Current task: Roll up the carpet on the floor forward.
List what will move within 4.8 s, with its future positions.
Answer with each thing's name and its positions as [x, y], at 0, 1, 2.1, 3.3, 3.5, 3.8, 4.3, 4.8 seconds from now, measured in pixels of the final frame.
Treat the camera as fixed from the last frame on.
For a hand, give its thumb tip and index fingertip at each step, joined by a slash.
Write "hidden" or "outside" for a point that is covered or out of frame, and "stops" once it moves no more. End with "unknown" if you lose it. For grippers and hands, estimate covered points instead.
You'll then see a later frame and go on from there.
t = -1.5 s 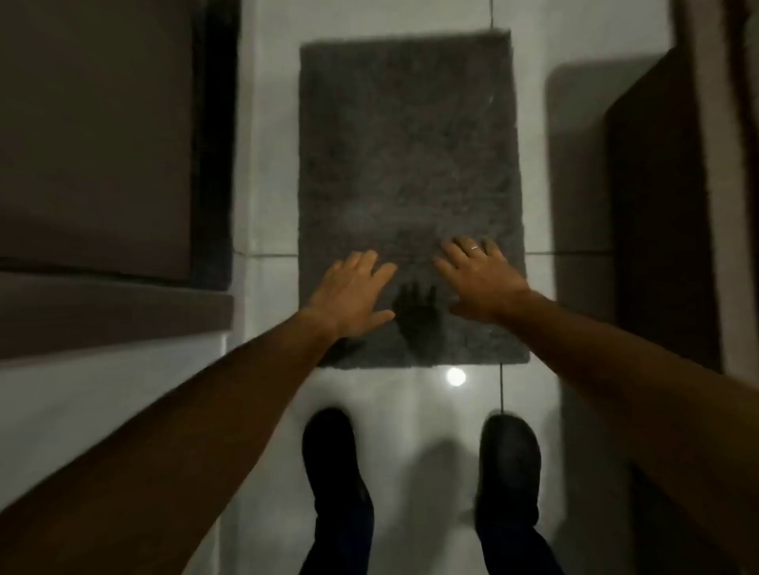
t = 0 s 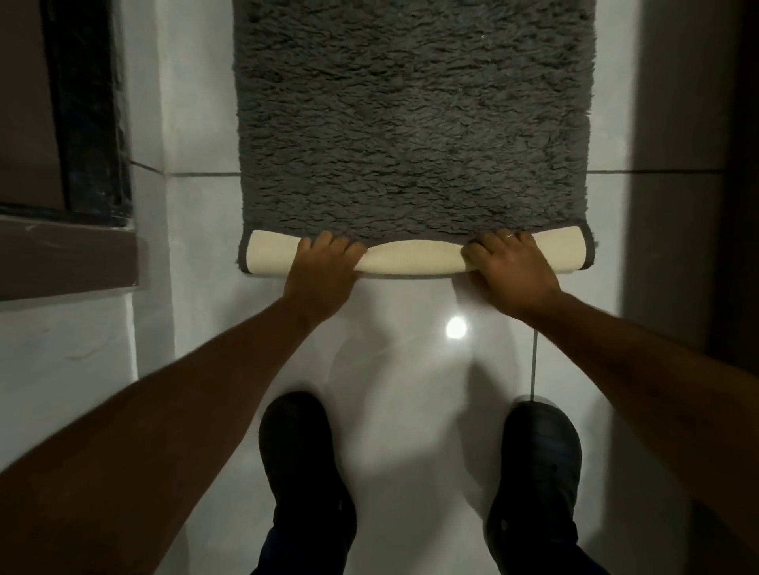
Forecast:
gray shaggy carpet with cream backing: [415, 133] [407, 145] [414, 124] [415, 279] [413, 265] [414, 235] [411, 248] [384, 152]
left hand: [355, 274]/[354, 254] [343, 299]/[345, 269] [367, 252]/[352, 215] [376, 366]/[384, 310] [390, 365]/[380, 271] [387, 274]/[370, 186] [388, 292]/[369, 232] outside/[98, 60]
right hand: [478, 274]/[478, 259] [476, 288]/[479, 262] [458, 257]/[468, 205] [452, 347]/[453, 306] [450, 289]/[463, 243] [433, 269]/[447, 194] [404, 287]/[400, 190] [415, 201]/[432, 127]

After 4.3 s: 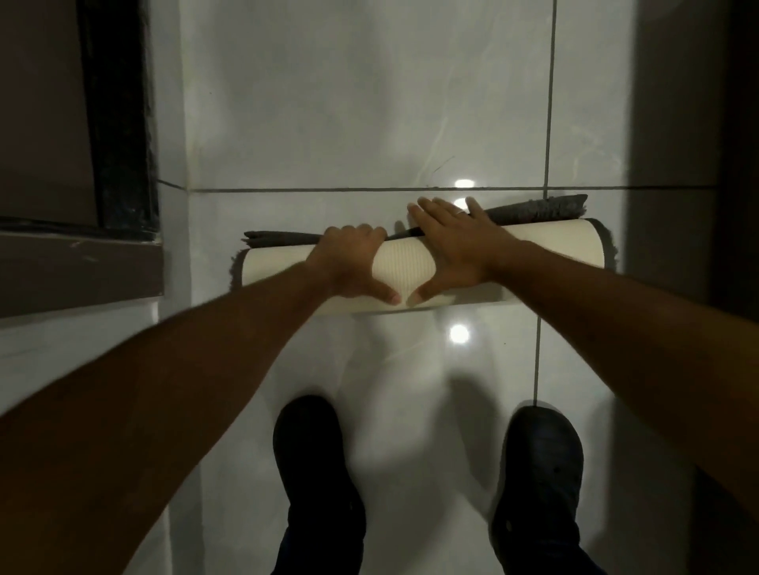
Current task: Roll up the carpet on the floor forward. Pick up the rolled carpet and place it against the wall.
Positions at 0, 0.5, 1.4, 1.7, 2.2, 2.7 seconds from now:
gray shaggy carpet with cream backing: [421, 261] [401, 179] hidden hidden hidden hidden
left hand: [400, 301]/[381, 245] [272, 63]/[157, 105] unknown
right hand: [415, 298]/[411, 206] [430, 225]/[443, 155] unknown

